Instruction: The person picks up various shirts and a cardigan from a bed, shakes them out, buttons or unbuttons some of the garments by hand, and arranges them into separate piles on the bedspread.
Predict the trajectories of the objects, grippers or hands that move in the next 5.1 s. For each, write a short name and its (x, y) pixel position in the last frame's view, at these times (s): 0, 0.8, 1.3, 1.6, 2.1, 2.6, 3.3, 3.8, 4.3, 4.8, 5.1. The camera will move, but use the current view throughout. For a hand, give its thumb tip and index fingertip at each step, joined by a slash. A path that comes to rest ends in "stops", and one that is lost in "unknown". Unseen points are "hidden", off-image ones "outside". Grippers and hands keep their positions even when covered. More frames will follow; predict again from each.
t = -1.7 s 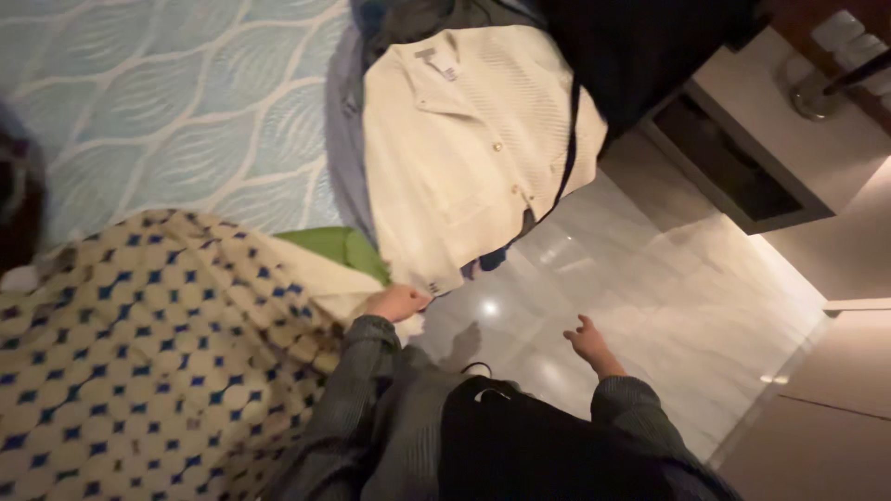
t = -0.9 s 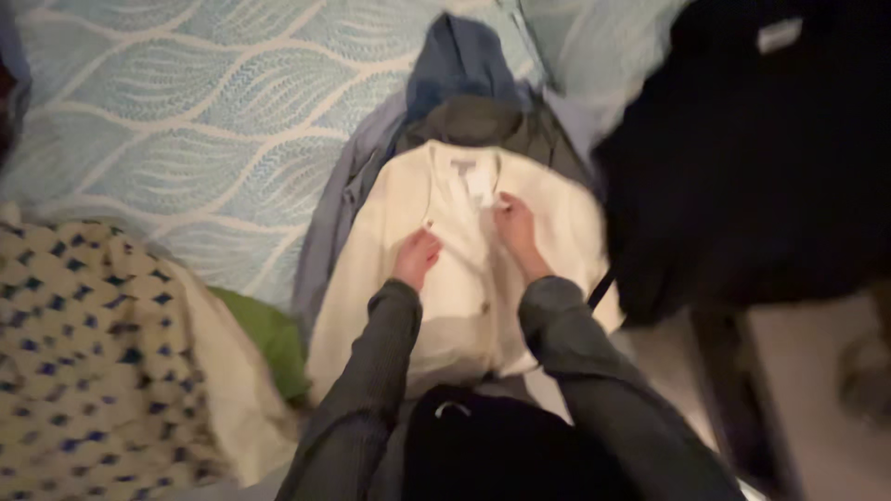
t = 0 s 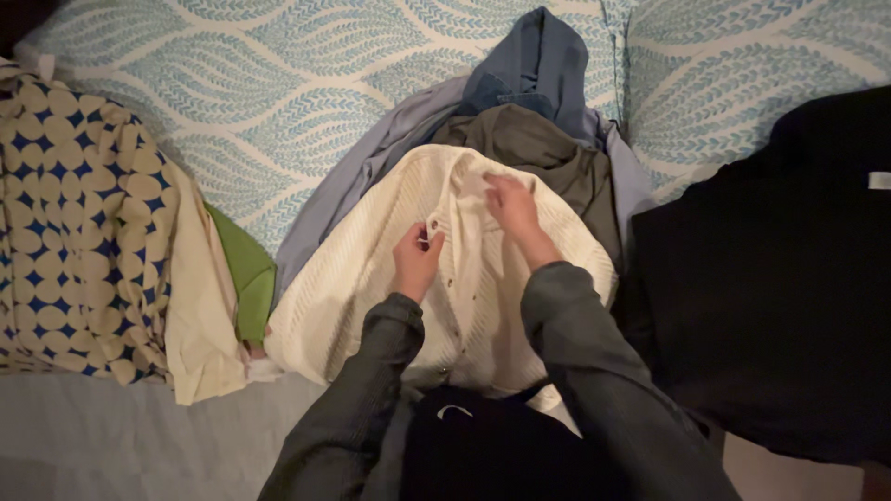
left hand: (442, 234)/(432, 230) (458, 233)/(450, 221) (477, 242)/(470, 229) (483, 240)/(476, 232) (476, 242)/(475, 233) (483, 258)/(466, 242) (462, 282)/(458, 273) (456, 288)/(452, 276) (464, 291)/(458, 282) stops
right hand: (490, 193)/(486, 176) (514, 249)/(516, 241) (490, 229)/(502, 229) (488, 234)/(489, 230) (477, 233)/(491, 233) (477, 232)/(484, 219) (476, 281)/(481, 266) (488, 271)/(490, 265) (489, 281)/(487, 273) (473, 274)/(475, 279) (472, 271)/(473, 272)

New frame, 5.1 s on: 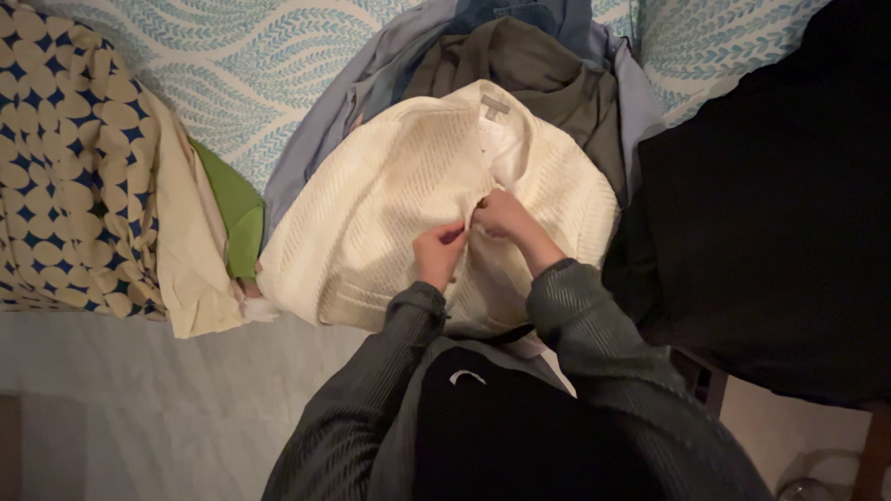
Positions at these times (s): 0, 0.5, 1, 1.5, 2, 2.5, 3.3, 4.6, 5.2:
cream knit cardigan with gold buttons: (457, 212) (448, 212) (443, 224) (446, 220) (448, 221) (445, 218) (443, 222) (450, 270) (450, 270)
left hand: (466, 232)/(459, 223) (465, 227)/(458, 222) (465, 236)/(462, 229) (470, 229)/(465, 223) (468, 232)/(464, 223) (469, 229)/(465, 223) (464, 226)/(462, 219) (588, 325)/(566, 318) (465, 246)/(469, 251)
right hand: (474, 217)/(475, 219) (472, 216)/(472, 220) (474, 220)/(476, 225) (470, 227)/(487, 226) (473, 227)/(489, 223) (471, 223)/(488, 222) (475, 225)/(491, 227) (535, 154)/(540, 160) (582, 140)/(571, 145)

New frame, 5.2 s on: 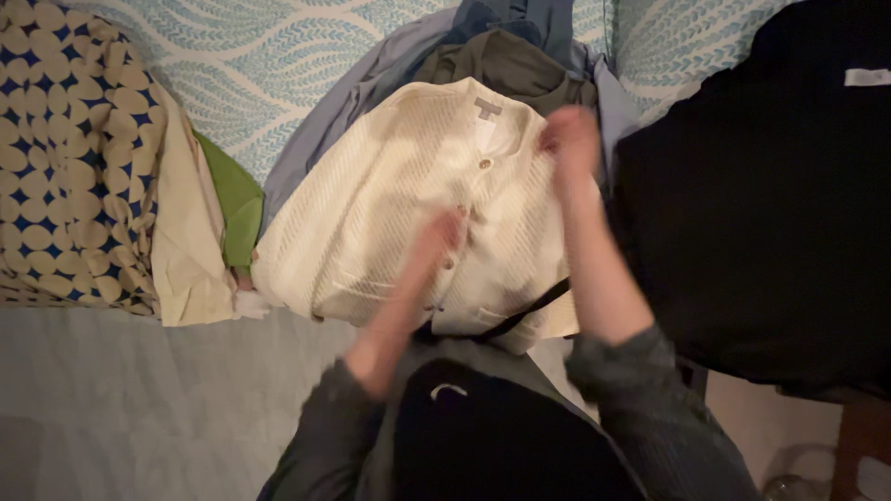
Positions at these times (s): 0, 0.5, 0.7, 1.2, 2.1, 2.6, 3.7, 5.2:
cream knit cardigan with gold buttons: (448, 209) (448, 209) (448, 209) (480, 194) (477, 191) (470, 191) (466, 188) (455, 203)
left hand: (459, 223)/(463, 230) (314, 133)/(321, 142) (330, 120)/(330, 122) (482, 213)/(477, 200) (457, 222)/(454, 208) (462, 217)/(458, 211) (470, 216)/(468, 211) (452, 280)/(448, 262)
right hand: (567, 121)/(557, 126) (396, 328)/(407, 328) (435, 331)/(442, 341) (509, 216)/(516, 203) (493, 210)/(489, 202) (486, 228)/(487, 221) (471, 208)/(474, 213) (495, 240)/(493, 230)

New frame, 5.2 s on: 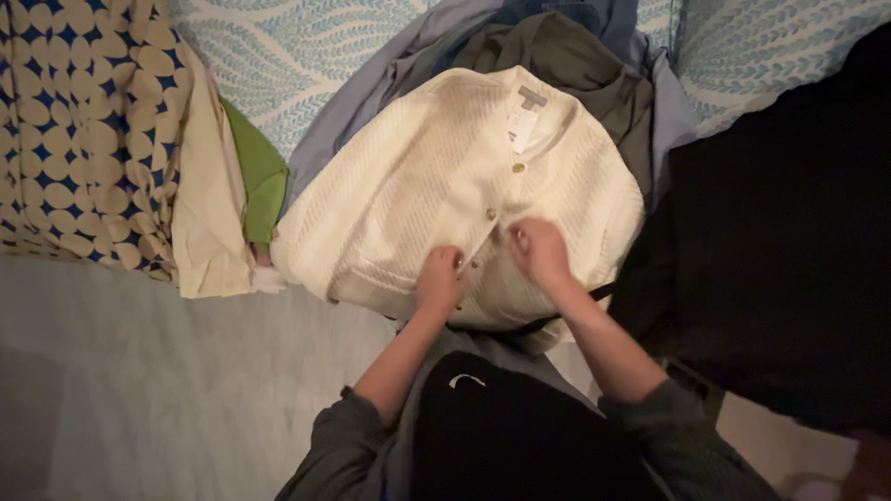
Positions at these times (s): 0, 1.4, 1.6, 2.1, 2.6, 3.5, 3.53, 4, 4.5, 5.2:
cream knit cardigan with gold buttons: (473, 202) (475, 217) (473, 223) (474, 222) (478, 218) (460, 214) (459, 214) (467, 221) (456, 216) (447, 225)
left hand: (462, 274)/(460, 256) (452, 287)/(452, 273) (456, 281)/(456, 270) (461, 278)/(459, 269) (460, 271)/(459, 263) (455, 269)/(441, 245) (459, 269)/(443, 243) (467, 274)/(455, 248) (407, 263)/(402, 261) (394, 280)/(394, 269)
right hand: (511, 240)/(510, 230) (469, 279)/(466, 266) (466, 272)/(469, 263) (472, 265)/(477, 262) (467, 263)/(480, 264) (472, 188)/(493, 183) (471, 191)/(490, 183) (494, 266)/(490, 250) (473, 275)/(461, 260) (451, 280)/(453, 269)

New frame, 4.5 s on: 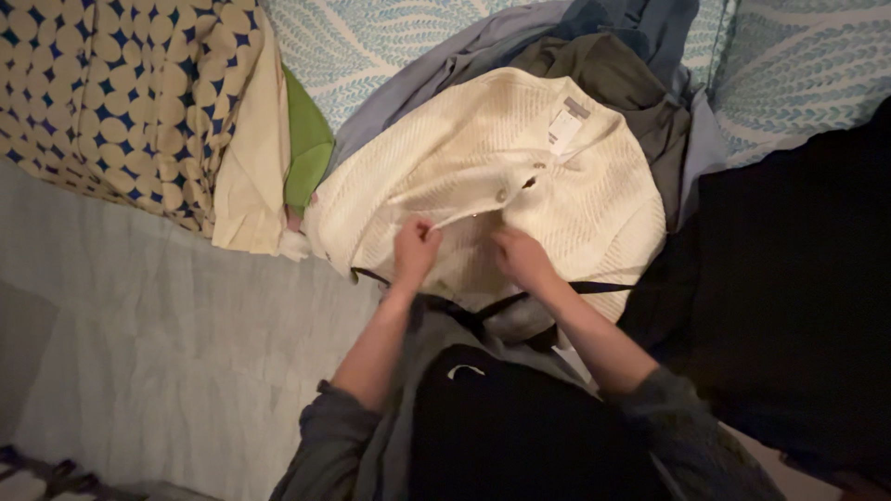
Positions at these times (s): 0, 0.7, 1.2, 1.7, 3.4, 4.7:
cream knit cardigan with gold buttons: (494, 192) (485, 199) (482, 198) (488, 194) (471, 257) outside
left hand: (437, 231)/(432, 228) (428, 237)/(431, 227) (440, 251)/(444, 244) (448, 264)/(455, 254) (450, 77)/(449, 67) (877, 82)/outside
right hand: (501, 250)/(493, 234) (477, 254)/(479, 245) (460, 248)/(456, 248) (452, 243)/(469, 257) (605, 359)/(609, 352) outside

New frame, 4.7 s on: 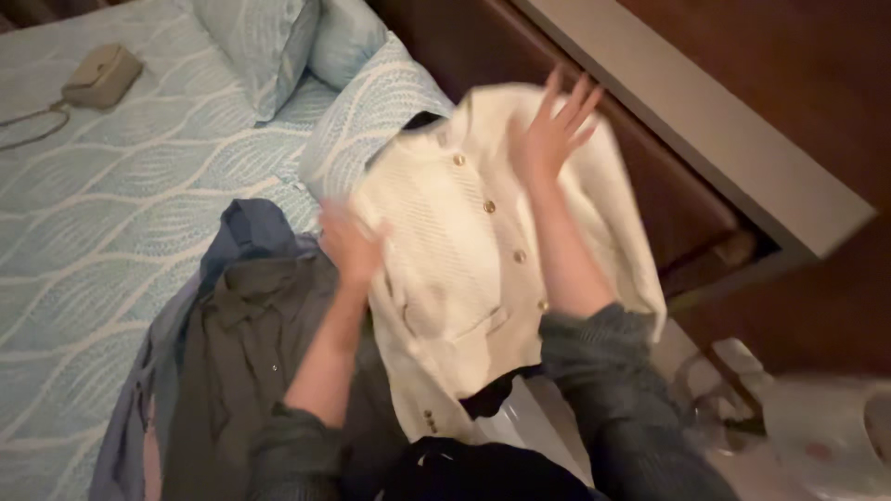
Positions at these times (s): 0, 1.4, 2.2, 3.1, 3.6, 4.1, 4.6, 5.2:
cream knit cardigan with gold buttons: (490, 250) (507, 269) (507, 269) (507, 269) hidden hidden hidden hidden
dark olive button-up shirt: (271, 369) (326, 407) outside outside outside outside outside outside
left hand: (389, 223)/(341, 197) outside (330, 406)/(334, 387) outside outside outside outside outside
right hand: (513, 122)/(562, 72) (394, 265)/(398, 262) outside outside outside outside outside outside

